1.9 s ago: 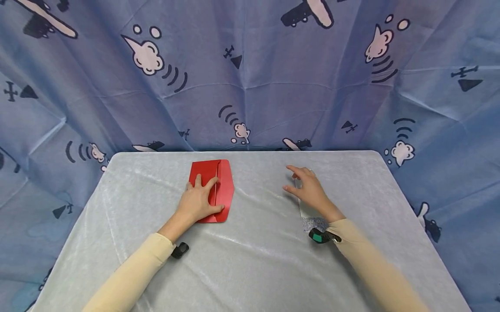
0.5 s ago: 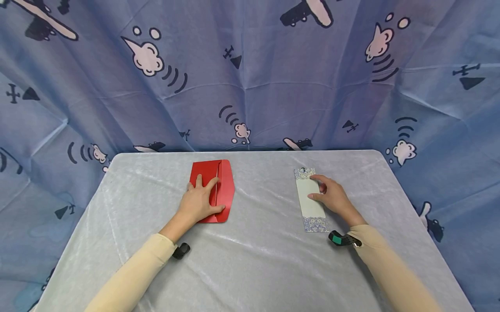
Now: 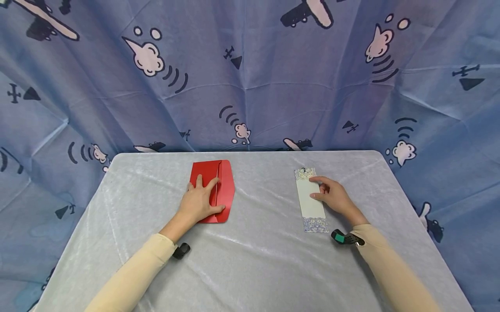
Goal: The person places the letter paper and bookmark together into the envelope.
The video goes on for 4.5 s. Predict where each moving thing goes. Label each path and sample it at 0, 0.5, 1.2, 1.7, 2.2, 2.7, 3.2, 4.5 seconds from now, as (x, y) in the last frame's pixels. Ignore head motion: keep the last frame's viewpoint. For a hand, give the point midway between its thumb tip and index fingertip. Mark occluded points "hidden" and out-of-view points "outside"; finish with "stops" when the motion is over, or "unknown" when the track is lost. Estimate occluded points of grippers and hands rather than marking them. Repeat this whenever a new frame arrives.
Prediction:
folded letter paper with tasseled bookmark: (311, 199) (309, 201) (308, 200) (304, 196) (290, 199) (278, 199) (263, 199) (239, 197)
right hand: (318, 186) (320, 187) (321, 185) (318, 181) (304, 183) (290, 183) (276, 182) (252, 179)

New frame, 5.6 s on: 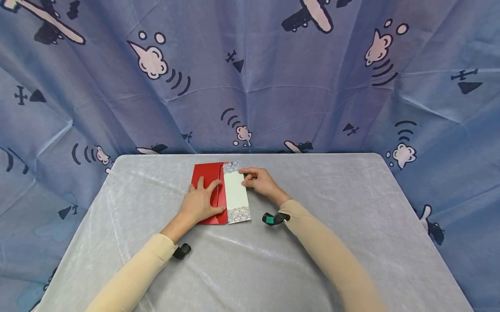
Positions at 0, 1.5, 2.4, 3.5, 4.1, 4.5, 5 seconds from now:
folded letter paper with tasseled bookmark: (237, 192) (232, 191) (226, 192) stops
right hand: (249, 177) (246, 177) (240, 180) (235, 181) (233, 181) (232, 181) (242, 171)

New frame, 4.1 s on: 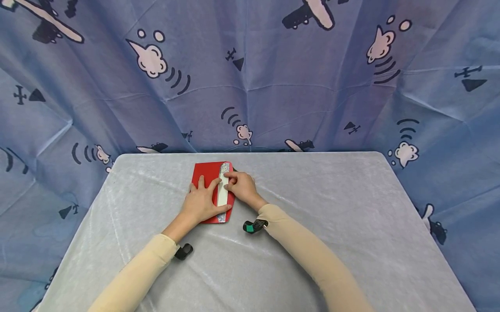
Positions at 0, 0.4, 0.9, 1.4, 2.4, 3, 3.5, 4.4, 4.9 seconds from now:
right hand: (233, 180) (233, 180) (243, 170) (244, 171) (236, 173) (240, 172) (240, 172) (237, 176) (235, 177)

